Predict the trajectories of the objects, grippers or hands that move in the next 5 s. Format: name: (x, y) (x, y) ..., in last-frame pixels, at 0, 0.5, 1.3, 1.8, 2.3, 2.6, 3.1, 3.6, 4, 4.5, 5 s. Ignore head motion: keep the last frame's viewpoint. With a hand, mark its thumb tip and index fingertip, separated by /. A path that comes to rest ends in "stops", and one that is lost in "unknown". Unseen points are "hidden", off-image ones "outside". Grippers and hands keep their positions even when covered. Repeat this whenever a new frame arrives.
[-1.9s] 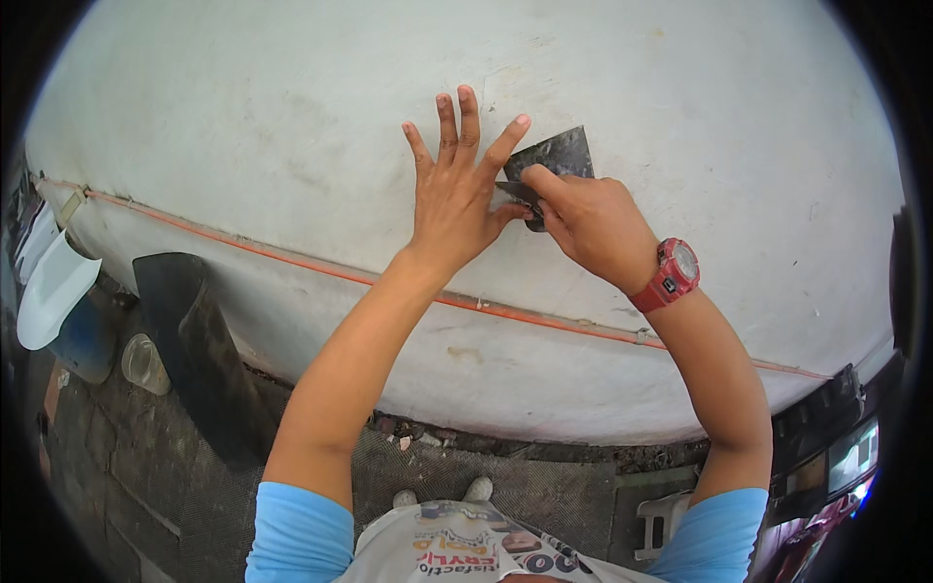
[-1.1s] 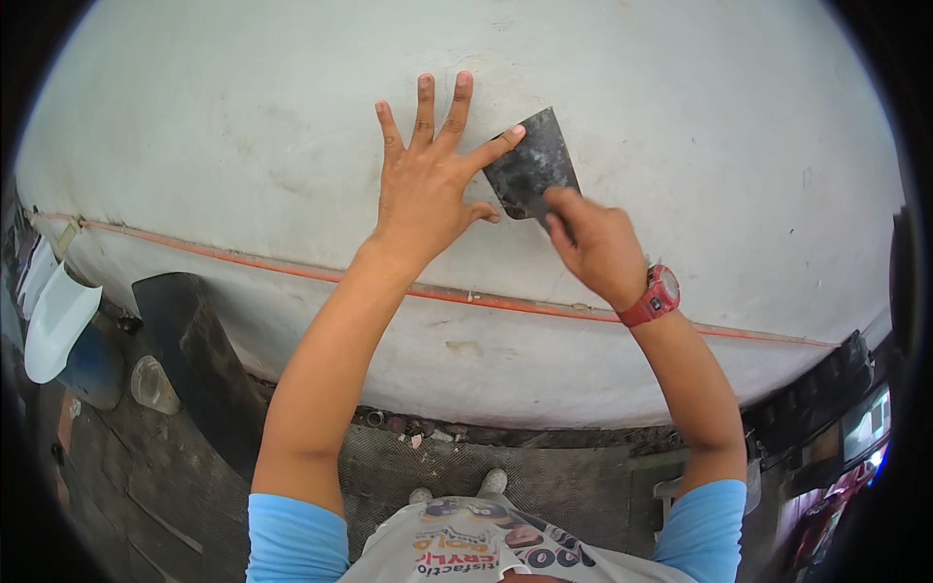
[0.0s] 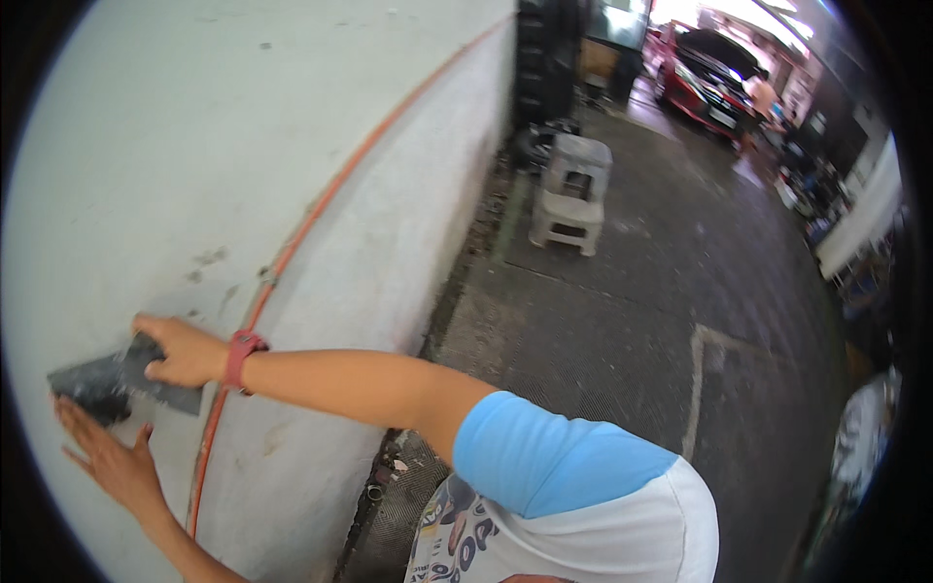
metal putty scraper with dried filler: (95, 388) (201, 409) (402, 409) (118, 423) (80, 392) (74, 392) (79, 386) (75, 390) (78, 383) (76, 386) (82, 395)
dark metal putty scraper: (160, 375) (200, 387) (465, 355) (411, 404) (114, 356) (110, 353) (96, 352) (58, 347) (70, 356) (60, 354) (50, 380)
right hand: (154, 373)/(144, 342) (208, 397)/(198, 351) (471, 344)/(468, 329) (408, 392)/(407, 372) (112, 354)/(115, 314) (110, 347)/(105, 314) (87, 342)/(74, 312) (60, 341)/(44, 309) (62, 349)/(45, 320) (59, 345)/(39, 324) (53, 368)/(32, 354)

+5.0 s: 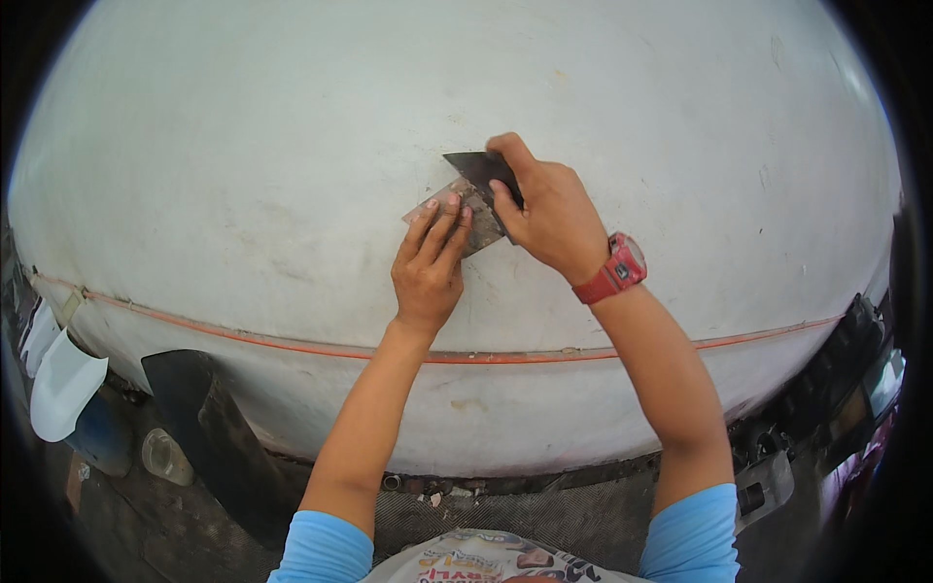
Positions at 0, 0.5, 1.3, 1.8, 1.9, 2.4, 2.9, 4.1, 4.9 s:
dark metal putty scraper: (493, 181) (546, 205) (506, 232) (527, 251) (500, 243) (544, 222) (497, 191) (527, 239) (511, 219)
left hand: (453, 236)/(470, 212) (453, 238)/(473, 211) (453, 241)/(471, 212) (453, 241)/(470, 211) (451, 242)/(469, 211) (452, 245)/(469, 215) (450, 246)/(465, 217) (413, 235)/(442, 209) (422, 232)/(445, 209)
right hand: (508, 184)/(507, 151) (542, 197)/(547, 167) (519, 233)/(529, 207) (526, 247)/(542, 225) (510, 243)/(524, 221) (538, 215)/(555, 191) (509, 200)/(510, 172) (530, 238)/(547, 212) (505, 211)/(517, 182)

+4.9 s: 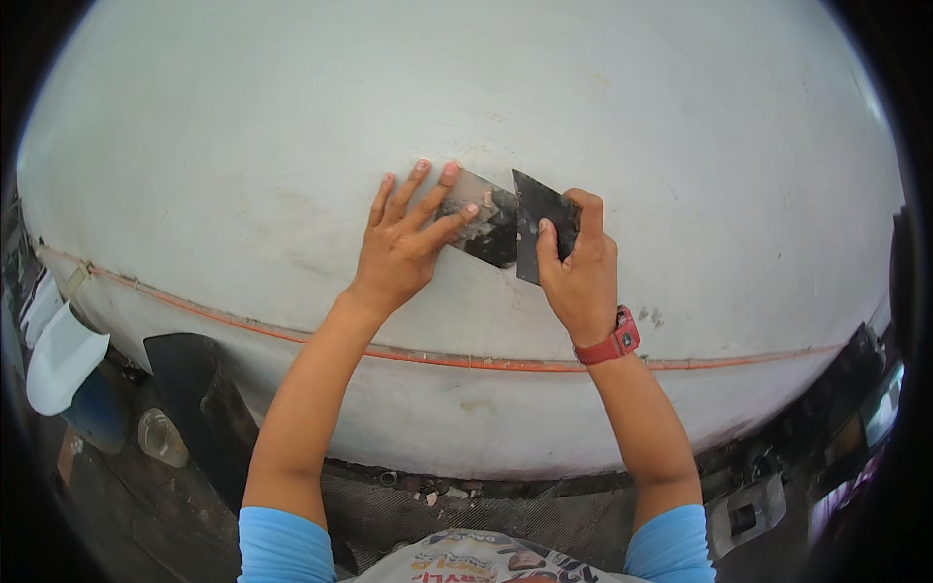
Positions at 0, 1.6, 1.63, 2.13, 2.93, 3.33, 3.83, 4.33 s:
metal putty scraper with dried filler: (483, 217) (473, 222) (473, 218) (466, 218) (474, 210) (490, 209) (477, 195) (489, 197)
dark metal putty scraper: (542, 224) (484, 193) (470, 174) (459, 175) (513, 222) (524, 243) (484, 239) (487, 244)
left hand: (447, 231)/(473, 209) (447, 236)/(445, 189) (448, 234)/(446, 186) (439, 231)/(436, 189) (449, 236)/(447, 196) stops
right hand: (537, 216)/(551, 188) (481, 179)/(476, 150) (479, 177)/(473, 147) (483, 179)/(480, 151) (509, 216)/(519, 186) (513, 233)/(523, 205) (492, 240)/(505, 214) (483, 245)/(500, 221)

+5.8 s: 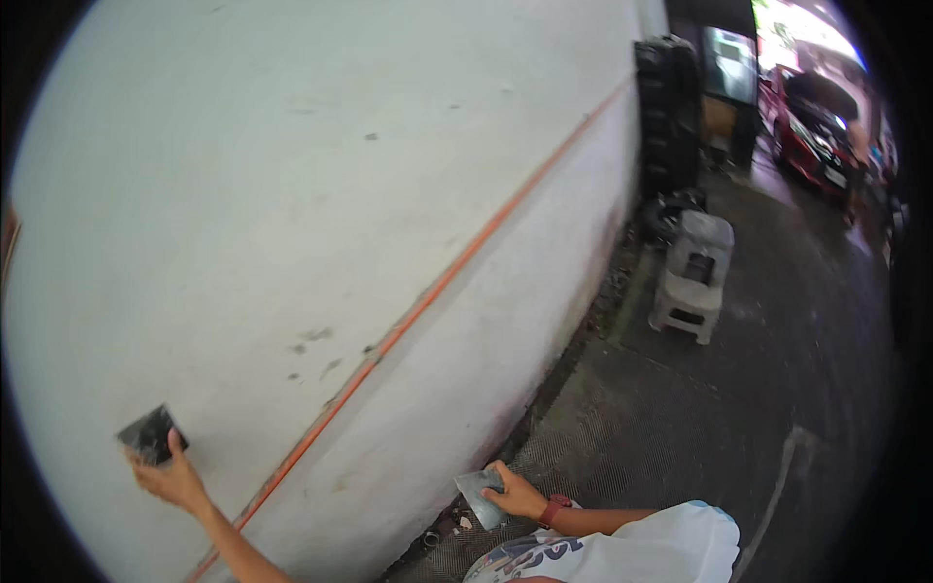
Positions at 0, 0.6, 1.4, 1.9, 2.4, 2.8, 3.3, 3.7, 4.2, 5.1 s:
metal putty scraper with dried filler: (152, 436) (307, 538) (490, 578) (586, 539) (611, 532) (590, 565) (546, 578) (335, 532) (257, 497) (137, 419)
dark metal putty scraper: (483, 496) (581, 441) (632, 567) (734, 521) (797, 489) (869, 429) (702, 517) (648, 493) (486, 532) (169, 411)
right hand: (471, 480)/(479, 461) (586, 437)/(600, 419) (637, 560)/(653, 543) (742, 512)/(750, 499) (807, 478)/(804, 458) unknown

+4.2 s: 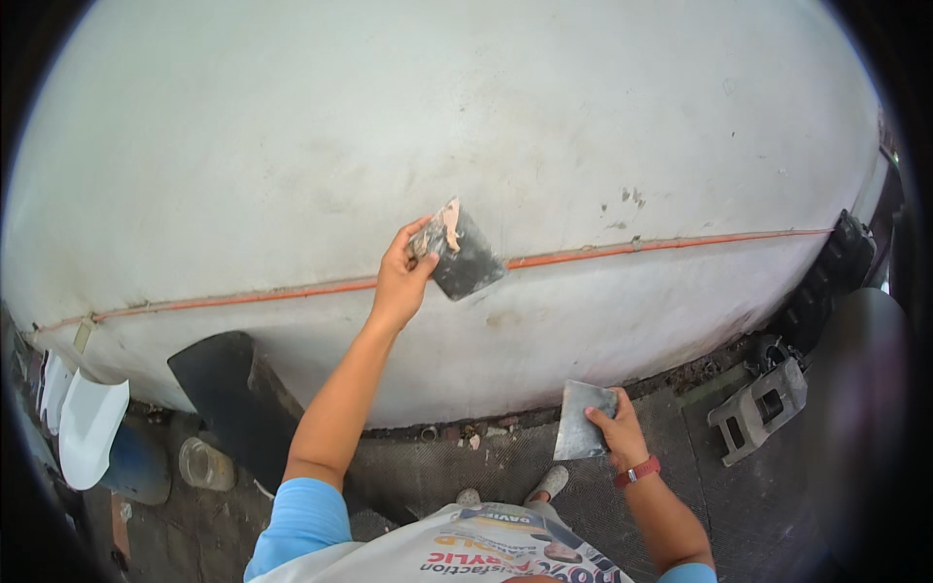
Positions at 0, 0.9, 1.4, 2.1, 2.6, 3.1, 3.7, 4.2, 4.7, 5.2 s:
metal putty scraper with dried filler: (456, 252) (439, 104) (434, 110) (441, 118) (439, 127) (436, 120) (433, 112) (447, 113) (427, 118) (430, 119)
dark metal putty scraper: (586, 420) (494, 124) (469, 93) (459, 93) (445, 102) (440, 107) (452, 94) (461, 87) (595, 112) (850, 118)
left hand: (430, 254)/(426, 219) (418, 115)/(412, 77) (421, 138)/(425, 98) (426, 139)/(431, 96) (429, 138)/(407, 92) unknown
right hand: (587, 408)/(598, 395) (501, 116)/(522, 104) (474, 87)/(489, 63) (468, 78)/(474, 54) (453, 90)/(454, 67) (450, 94)/(451, 70) (456, 86)/(456, 61) (457, 90)/(456, 73) (599, 110)/(629, 97) unknown

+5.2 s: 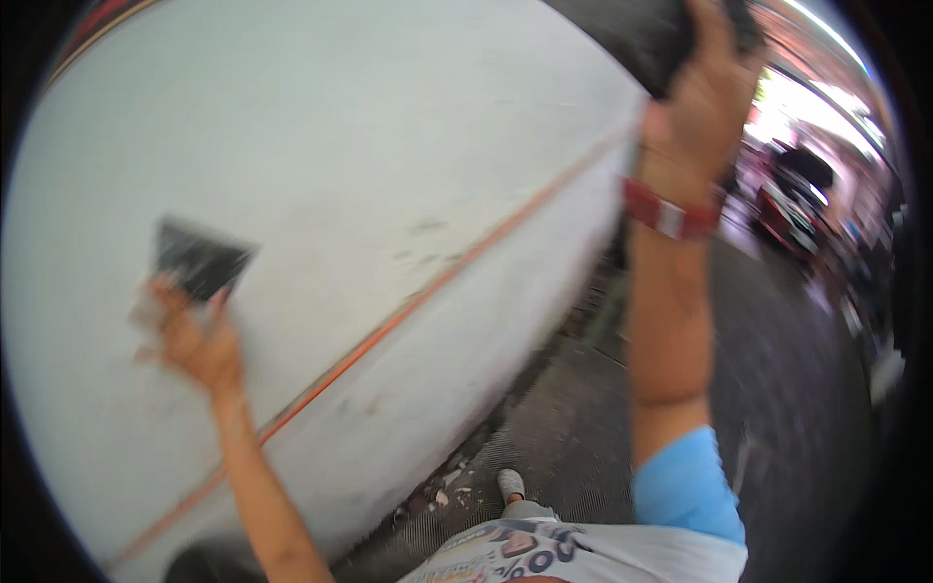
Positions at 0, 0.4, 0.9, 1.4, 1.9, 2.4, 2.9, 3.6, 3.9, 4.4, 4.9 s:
metal putty scraper with dried filler: (201, 259) (222, 250) (221, 253) (214, 265) (210, 274) (210, 275) (211, 276) (212, 239) (220, 244) (205, 236) (208, 267)
dark metal putty scraper: (697, 36) (276, 228) (252, 214) (232, 226) (213, 251) (206, 258) (206, 262) (238, 261) (266, 276) (226, 264) (220, 250)
left hand: (215, 290)/(154, 276) (227, 290)/(171, 244) (231, 293)/(175, 247) stops
right hand: (687, 2)/(713, 14) (277, 213)/(286, 174) (244, 212)/(249, 178) (226, 216)/(227, 181) (219, 225)/(215, 194) (209, 235)/(199, 203) (208, 236)/(201, 204) (233, 257)/(225, 228) (260, 264)/(264, 234) (234, 248)/(232, 217) (227, 223)/(223, 191)

